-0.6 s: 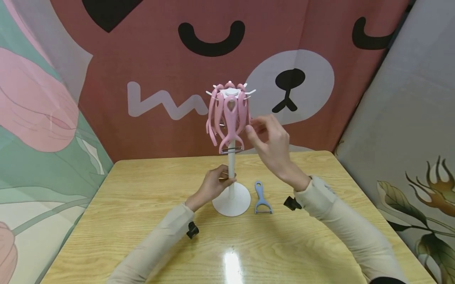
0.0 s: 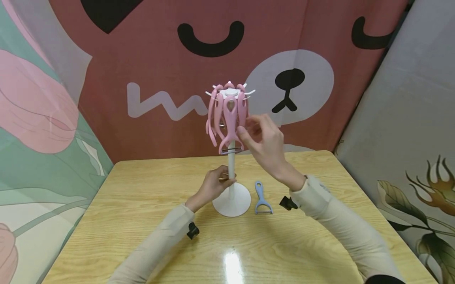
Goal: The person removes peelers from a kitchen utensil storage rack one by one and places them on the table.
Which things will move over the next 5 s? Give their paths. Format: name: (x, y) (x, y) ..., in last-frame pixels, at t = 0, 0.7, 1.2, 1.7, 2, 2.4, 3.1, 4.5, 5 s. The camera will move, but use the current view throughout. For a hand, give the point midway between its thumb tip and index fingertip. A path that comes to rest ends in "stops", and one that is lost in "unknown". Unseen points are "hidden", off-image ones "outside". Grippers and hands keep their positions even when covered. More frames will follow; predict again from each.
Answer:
pink peeler: (242, 118) (242, 118) (242, 117) (243, 116) (244, 116) (245, 115) (246, 115) (252, 117) (253, 118)

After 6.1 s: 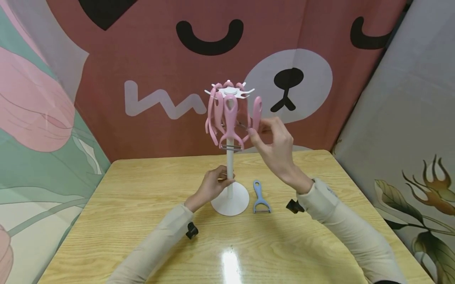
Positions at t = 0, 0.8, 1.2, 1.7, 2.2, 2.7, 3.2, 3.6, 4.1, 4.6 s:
pink peeler: (255, 122) (257, 128) (257, 133) (257, 138) (259, 140) (263, 142) (265, 147) (266, 150) (266, 152) (267, 154)
right hand: (254, 128) (257, 133) (257, 137) (257, 142) (260, 145) (263, 147) (266, 151) (266, 153) (267, 156) (268, 158)

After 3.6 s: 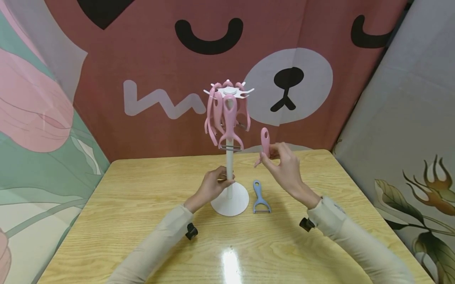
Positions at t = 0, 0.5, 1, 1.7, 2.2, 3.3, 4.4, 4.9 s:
pink peeler: (266, 150) (266, 152) (267, 154) (268, 157) (269, 160) (269, 167) (273, 176) (276, 183)
right hand: (266, 154) (267, 156) (267, 158) (269, 161) (270, 164) (272, 172) (277, 182) (280, 188)

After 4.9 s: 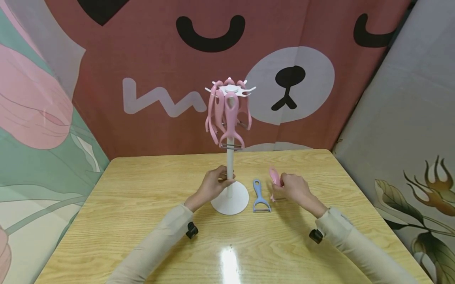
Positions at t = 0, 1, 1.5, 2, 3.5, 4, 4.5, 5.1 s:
pink peeler: (277, 182) (279, 190) (277, 192) stops
right hand: (280, 187) (282, 193) (281, 196) (280, 198) (280, 189) (280, 184) (279, 181) (277, 178)

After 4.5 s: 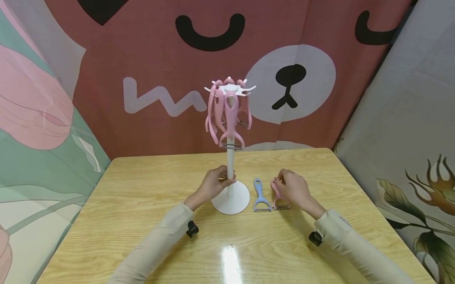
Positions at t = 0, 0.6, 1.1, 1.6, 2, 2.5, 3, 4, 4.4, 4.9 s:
right hand: (280, 181) (278, 177) (275, 172) (273, 168) (272, 161) (269, 149) (268, 139) (266, 125) (263, 119) (262, 113)

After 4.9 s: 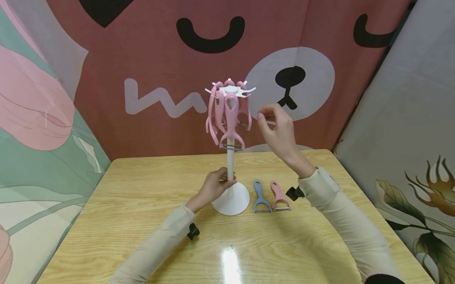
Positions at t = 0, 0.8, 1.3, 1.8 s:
right hand: (262, 114) (253, 105) (250, 102) (249, 102)

